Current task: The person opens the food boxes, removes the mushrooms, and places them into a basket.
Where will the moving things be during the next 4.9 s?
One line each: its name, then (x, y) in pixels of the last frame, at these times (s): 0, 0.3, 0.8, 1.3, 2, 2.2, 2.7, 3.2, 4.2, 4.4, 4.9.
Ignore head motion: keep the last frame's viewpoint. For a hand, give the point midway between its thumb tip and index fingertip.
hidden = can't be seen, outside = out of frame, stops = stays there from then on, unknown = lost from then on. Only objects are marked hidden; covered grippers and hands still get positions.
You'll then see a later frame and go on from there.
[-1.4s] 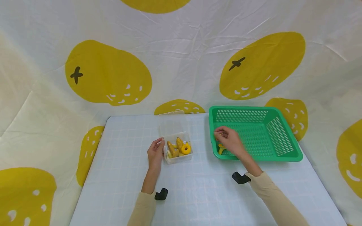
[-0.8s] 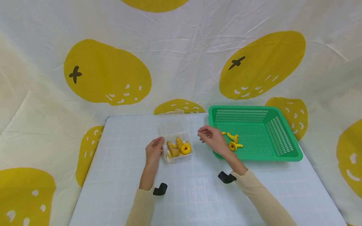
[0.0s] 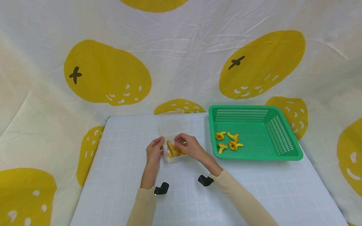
large brown mushroom: (173, 149) (173, 149) (171, 148) (174, 144) (185, 141) (189, 140) (203, 136) (217, 133) (242, 136) (242, 136) (244, 141)
right hand: (174, 143) (169, 148) (168, 149) (171, 144) (184, 135) (189, 133) (206, 129) (224, 126) (247, 128) (248, 129) (246, 133)

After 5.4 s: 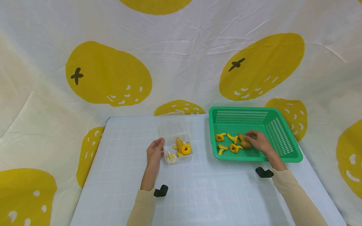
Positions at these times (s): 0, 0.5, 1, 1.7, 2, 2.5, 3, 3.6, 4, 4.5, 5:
pale cream mushroom: (171, 157) (171, 157) (171, 157) (171, 157) (171, 157) (171, 157) (171, 157) (171, 157) (169, 156) (173, 152) (181, 146)
right hand: (246, 136) (238, 131) (226, 129) (203, 129) (193, 133) (175, 143) (167, 151) (167, 154) (166, 154) (170, 148) (180, 140)

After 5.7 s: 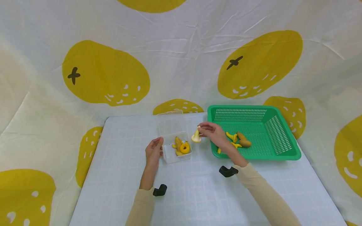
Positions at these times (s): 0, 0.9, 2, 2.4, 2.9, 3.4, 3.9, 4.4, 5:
pale cream mushroom: (196, 136) (224, 130) (241, 149) stops
right hand: (198, 128) (228, 123) (240, 142) (238, 143) (236, 138) (224, 133) (210, 132) (195, 134) (182, 142)

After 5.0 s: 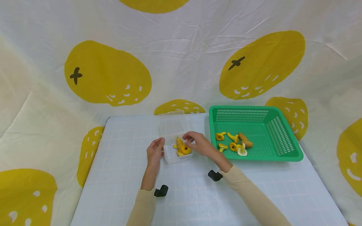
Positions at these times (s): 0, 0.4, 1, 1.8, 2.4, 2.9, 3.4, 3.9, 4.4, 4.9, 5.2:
yellow mushroom with ring-shaped cap: (186, 149) (185, 149) (184, 148) (198, 134) (215, 127) (223, 129) (226, 136) (225, 141) stops
right hand: (183, 142) (182, 148) (182, 148) (200, 137) (219, 129) (226, 130) (230, 137) (228, 140) (221, 134) (207, 132) (198, 133)

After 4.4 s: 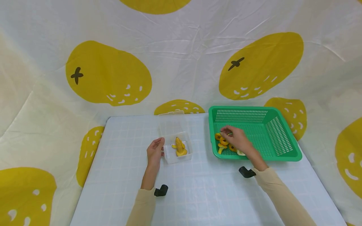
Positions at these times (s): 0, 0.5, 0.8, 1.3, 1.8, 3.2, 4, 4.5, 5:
thick golden mushroom: (180, 144) (180, 144) (180, 144) (180, 144) (178, 144) (182, 139) (203, 126) (218, 122) (231, 122)
right hand: (221, 134) (207, 132) (198, 132) (183, 138) (176, 143) (183, 133) (208, 119) (225, 116) (237, 117)

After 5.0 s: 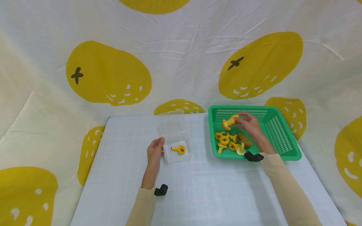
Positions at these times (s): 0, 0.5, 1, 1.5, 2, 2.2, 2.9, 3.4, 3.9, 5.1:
right hand: (237, 116) (239, 119) (239, 122) (237, 122) (229, 121) (226, 121) (209, 125) (193, 131) (179, 142) (175, 148)

